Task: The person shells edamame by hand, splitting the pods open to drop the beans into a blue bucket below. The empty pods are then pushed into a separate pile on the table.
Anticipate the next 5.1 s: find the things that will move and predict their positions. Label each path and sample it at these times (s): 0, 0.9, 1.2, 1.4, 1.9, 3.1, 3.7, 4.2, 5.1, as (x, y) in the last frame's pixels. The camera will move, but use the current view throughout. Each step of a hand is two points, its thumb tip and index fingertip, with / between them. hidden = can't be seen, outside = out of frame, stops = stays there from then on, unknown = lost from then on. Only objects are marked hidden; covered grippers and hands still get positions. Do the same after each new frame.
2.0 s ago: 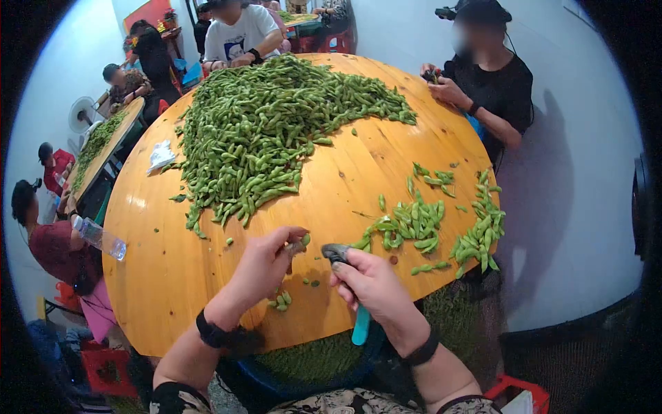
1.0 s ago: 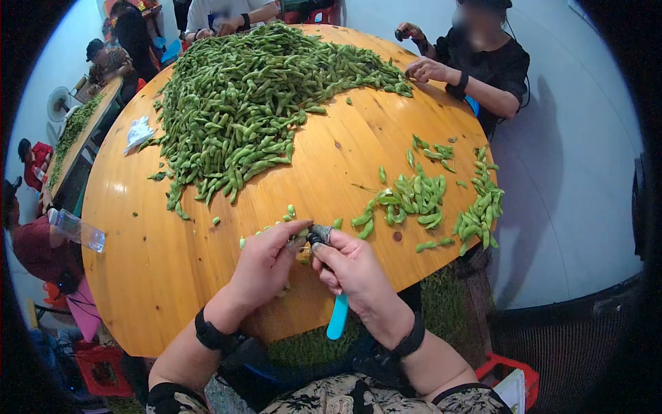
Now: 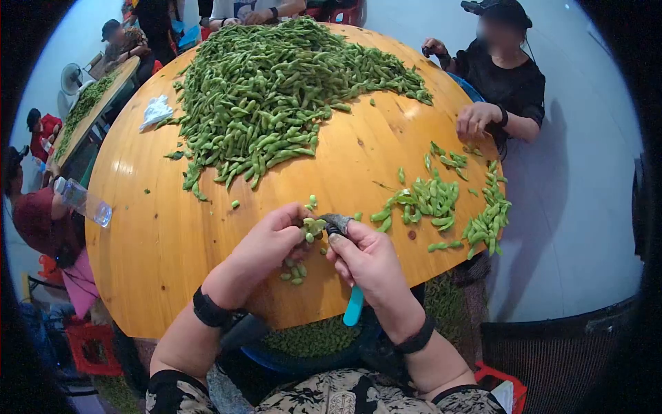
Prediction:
small knife with turquoise handle: (356, 288) (425, 272) (427, 274) (430, 274) (438, 271) hidden (411, 332) (400, 285) (357, 278)
green edamame pod: hidden hidden hidden hidden hidden hidden hidden (331, 193) (333, 216)
left hand: (301, 232)/(315, 228) (247, 210)/(241, 205) (300, 227)/(298, 216) (297, 258)/(298, 249) (312, 215)/(322, 202) (345, 356)/(353, 345) (294, 168)/(296, 155) (323, 202)/(332, 188) (320, 223)/(330, 203)
right hand: (333, 236)/(322, 226) (422, 223)/(414, 220) (421, 225)/(415, 227) (419, 227)/(415, 233) (424, 227)/(416, 227) (402, 294)/(404, 280) (396, 294)/(385, 277) (378, 240)/(371, 250) (340, 225)/(333, 223)

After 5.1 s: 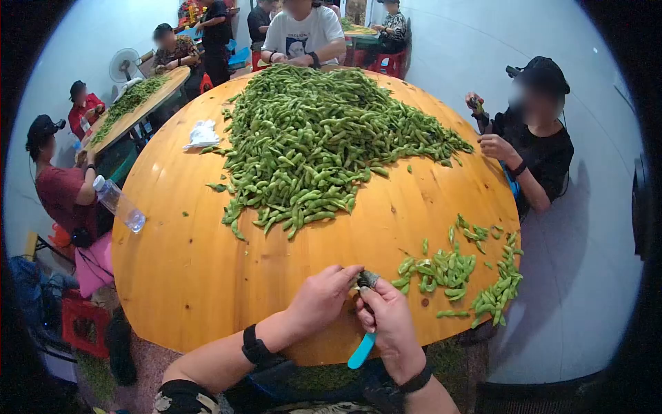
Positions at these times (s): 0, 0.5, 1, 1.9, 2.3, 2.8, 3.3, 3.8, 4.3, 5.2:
small knife with turquoise handle: (369, 335) (377, 329) (377, 334) (369, 331) (370, 333) (369, 333) (418, 317) (409, 349) (439, 322) (394, 331)
green edamame pod: (359, 279) (349, 271) (350, 274) (344, 272) (343, 274) (345, 269) (411, 254) hidden hidden hidden
empty edamame pod: (378, 288) (378, 288) (378, 288) (378, 288) (378, 288) (378, 288) (378, 288) (378, 288) (394, 276) hidden
left hand: (347, 283)/(358, 268) (343, 267)/(353, 268) (340, 274)/(349, 283) (339, 274)/(347, 277) (332, 277)/(344, 278) (337, 271)/(344, 275) (321, 274)/(333, 274) (352, 303)/(360, 289) (323, 336)/(328, 327) (347, 281)/(349, 272)
right hand: (364, 289)/(358, 285) (365, 285)/(356, 277) (363, 289)/(355, 282) (358, 286)/(350, 280) (360, 287)/(351, 279) (358, 286)/(351, 278) (421, 272)/(415, 262) (364, 334)/(367, 330) (406, 305)/(404, 301) (374, 290)/(363, 284)

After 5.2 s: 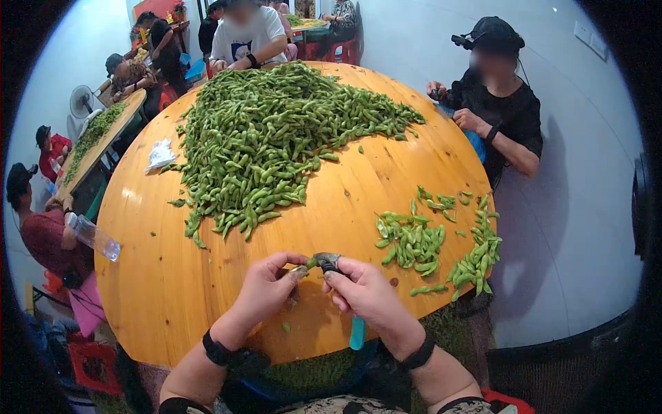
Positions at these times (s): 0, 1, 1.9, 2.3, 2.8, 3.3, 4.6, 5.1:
small knife with turquoise handle: (358, 317) (340, 317) (337, 322) (338, 318) (349, 311) (347, 318) (406, 305) (365, 317)
left hand: (302, 272)/(305, 263) (301, 270)/(312, 251) (297, 276)/(303, 243) (301, 275)/(306, 251) (294, 263)/(310, 252) (294, 265)/(301, 255) (262, 226)/(266, 215) (302, 265)/(306, 252)
right hand: (327, 277)/(318, 272) (320, 271)/(317, 274) (308, 279)/(302, 279) (312, 275)/(307, 274) (319, 271)/(312, 270) (310, 275)/(303, 270) (391, 260)/(382, 257) (339, 273)/(331, 275)

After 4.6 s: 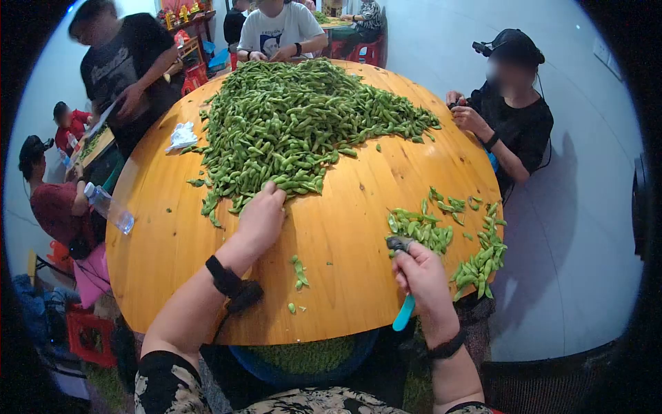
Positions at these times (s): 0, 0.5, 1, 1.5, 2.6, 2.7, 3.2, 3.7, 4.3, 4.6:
small knife with turquoise handle: (410, 297) (369, 303) (353, 309) (350, 303) (346, 298) (346, 297) (345, 303) (346, 305) (353, 299) (355, 302)
green edamame pod: hidden (321, 240) (321, 253) (321, 250) (301, 235) (296, 236) (308, 245) stops
left hand: (278, 210)/(283, 200) (314, 248)/(319, 236) (316, 265)/(325, 244) (313, 254)/(321, 245) (290, 229)/(302, 222) (289, 229)/(300, 216) (305, 257)/(312, 233) (304, 256)/(309, 235) (313, 252)/(322, 240) (303, 254)/(316, 243)
right hand: (398, 252)/(391, 249) (349, 258)/(341, 260) (331, 266)/(325, 268) (333, 258)/(326, 258) (325, 258)/(320, 254) (324, 257)/(319, 253) (318, 261)/(313, 266) (318, 255)/(313, 250) (322, 258)/(312, 258) (326, 258)/(318, 256)

